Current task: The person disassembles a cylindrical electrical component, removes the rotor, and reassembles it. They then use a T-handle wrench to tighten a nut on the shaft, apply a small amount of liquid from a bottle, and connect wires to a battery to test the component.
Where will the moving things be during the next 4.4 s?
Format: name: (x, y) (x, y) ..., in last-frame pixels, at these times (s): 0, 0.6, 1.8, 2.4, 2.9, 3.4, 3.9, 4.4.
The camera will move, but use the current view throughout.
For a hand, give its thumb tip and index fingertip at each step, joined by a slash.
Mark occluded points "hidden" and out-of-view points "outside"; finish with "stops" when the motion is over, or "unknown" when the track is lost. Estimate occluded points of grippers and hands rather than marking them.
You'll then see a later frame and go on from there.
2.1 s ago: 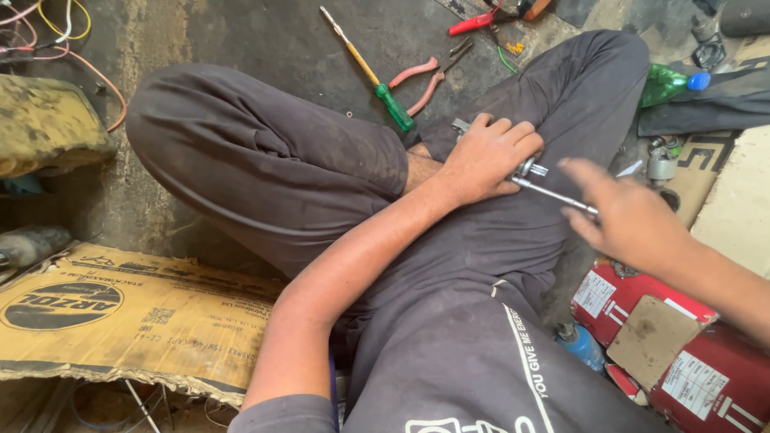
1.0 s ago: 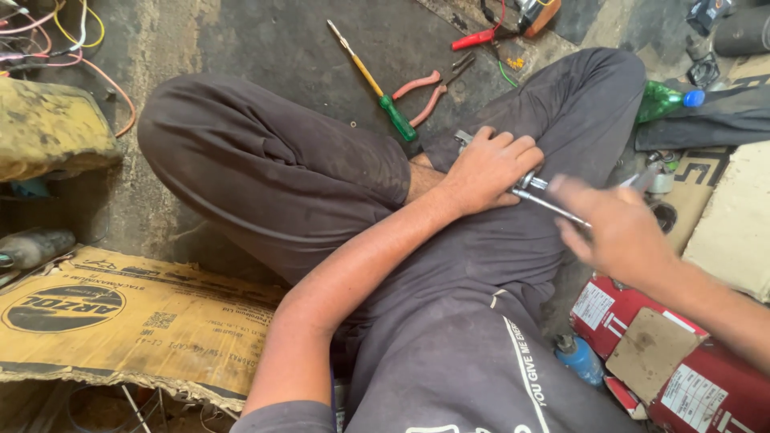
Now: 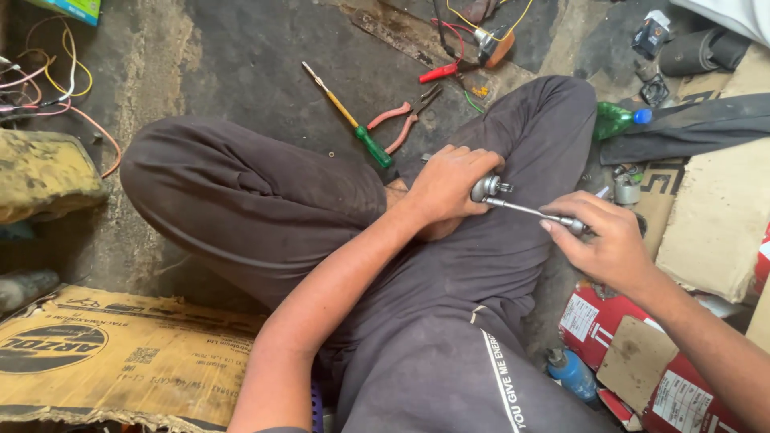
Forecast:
right hand: (546, 226)/(549, 210) (536, 218)/(543, 204) (548, 218)/(537, 191) (552, 231)/(539, 202) (548, 236)/(538, 200) (535, 235)/(535, 199) (534, 225)/(531, 205) (532, 234)/(536, 199)

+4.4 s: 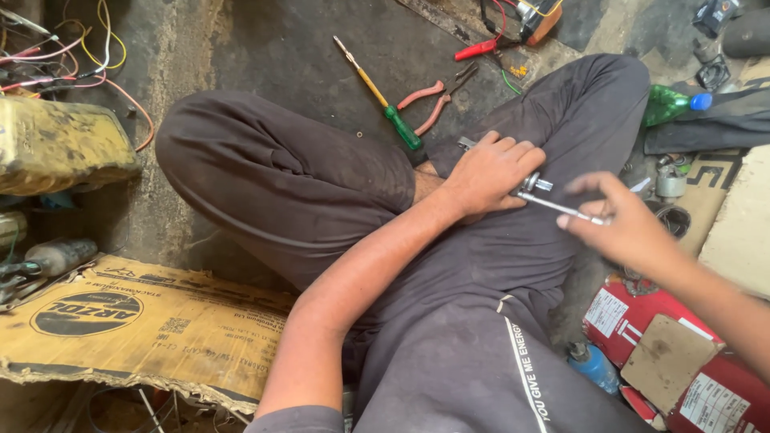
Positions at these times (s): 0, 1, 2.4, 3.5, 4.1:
right hand: (569, 224)/(575, 188) (566, 223)/(562, 184) (554, 223)/(562, 183) (556, 221)/(564, 207) (555, 229)/(567, 207)

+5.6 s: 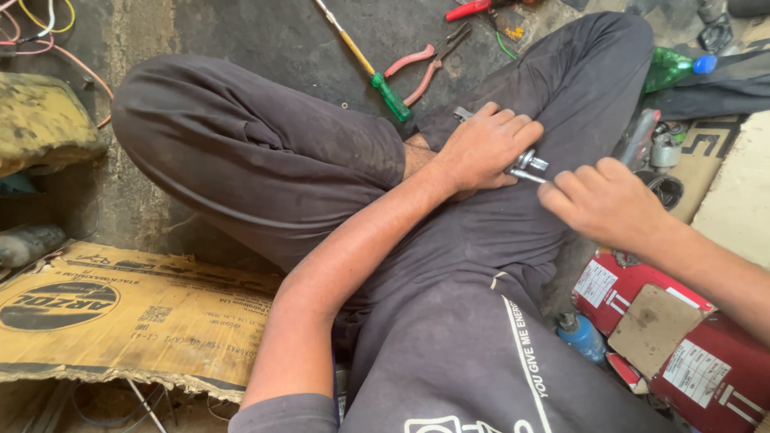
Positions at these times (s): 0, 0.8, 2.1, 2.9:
right hand: (554, 204)/(562, 189) (550, 182)/(566, 171) (552, 187)/(571, 179) (547, 189)/(557, 182)

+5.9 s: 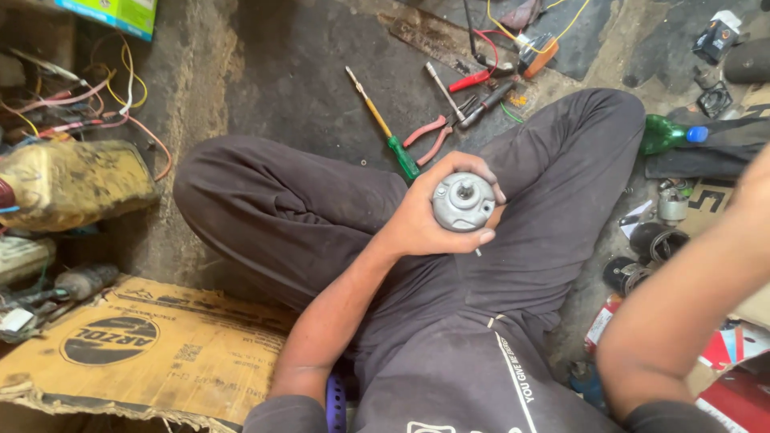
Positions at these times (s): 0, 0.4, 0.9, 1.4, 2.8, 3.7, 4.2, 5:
cylindrical metal starter motor: (463, 202) (467, 205) (470, 207) (475, 213) (449, 172) (478, 197) (500, 206) (500, 198)
T-handle socket wrench: (467, 109) (467, 109) (467, 109) (467, 109) hidden (619, 115) (587, 233) (576, 245)
long thin metal bolt: hidden (515, 207) (514, 213) (512, 228) hidden hidden hidden hidden
left hand: (489, 237)/(488, 178) (494, 232)/(489, 177) (498, 236)/(493, 179) (503, 236)/(496, 182) (469, 182)/(443, 132) (494, 212)/(496, 177) (501, 221)/(520, 194) (520, 236)/(519, 192)

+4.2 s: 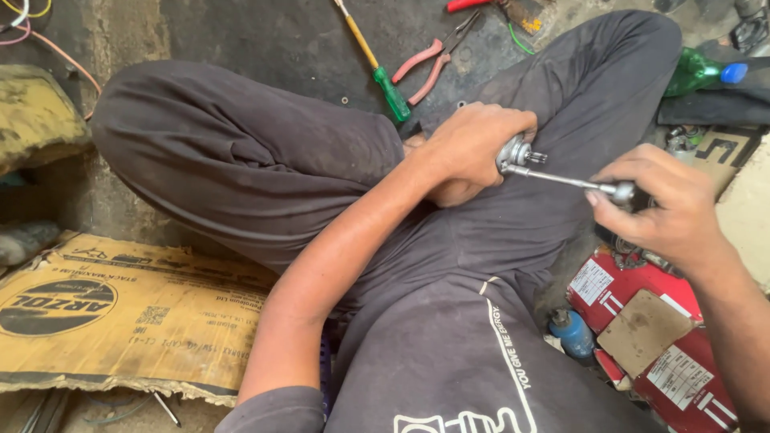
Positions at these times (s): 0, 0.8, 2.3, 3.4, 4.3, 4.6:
T-handle socket wrench: (597, 186) (582, 199) (576, 195) (571, 188) (569, 202) (571, 200)
left hand: (498, 169)/(523, 138) (518, 186)/(521, 136) (523, 179)/(527, 137) (530, 193)/(527, 133) (526, 182)/(528, 140) (525, 184)/(529, 138)
right hand: (594, 192)/(606, 178) (577, 200)/(571, 190) (558, 194)/(571, 193) (567, 196)/(572, 181) (559, 200)/(549, 165) (540, 206)/(533, 187)

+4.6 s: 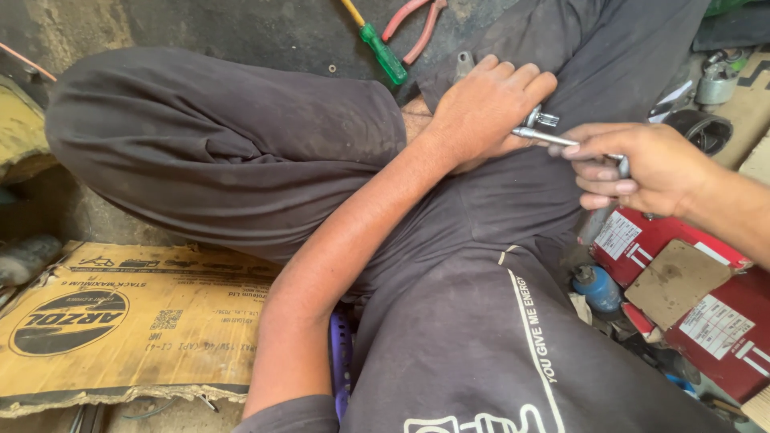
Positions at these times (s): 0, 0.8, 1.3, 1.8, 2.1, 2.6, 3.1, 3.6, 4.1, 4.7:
cylindrical metal starter motor: (510, 106) (510, 110) (509, 108) (499, 117) stops
T-handle socket wrench: (597, 153) (597, 157) (590, 157) (585, 163) (581, 161) (581, 166) (584, 165) (599, 154) (590, 152) (581, 168)
left hand: (542, 140)/(544, 86) (544, 146)/(544, 93) (540, 147)/(538, 88) (494, 146)/(531, 103) (490, 140)/(528, 102) (496, 140)/(530, 106) (504, 143)/(532, 99) (512, 147)/(533, 100) (507, 153)/(530, 102) (509, 154)/(528, 104)
right hand: (560, 163)/(551, 141) (583, 156)/(576, 130) (567, 153)/(555, 147) (572, 167)/(566, 144) (559, 160)/(564, 148) (568, 167)/(570, 156) (558, 154)/(561, 154) (574, 171)/(557, 143) (563, 155)/(554, 148) (569, 166)/(570, 153)

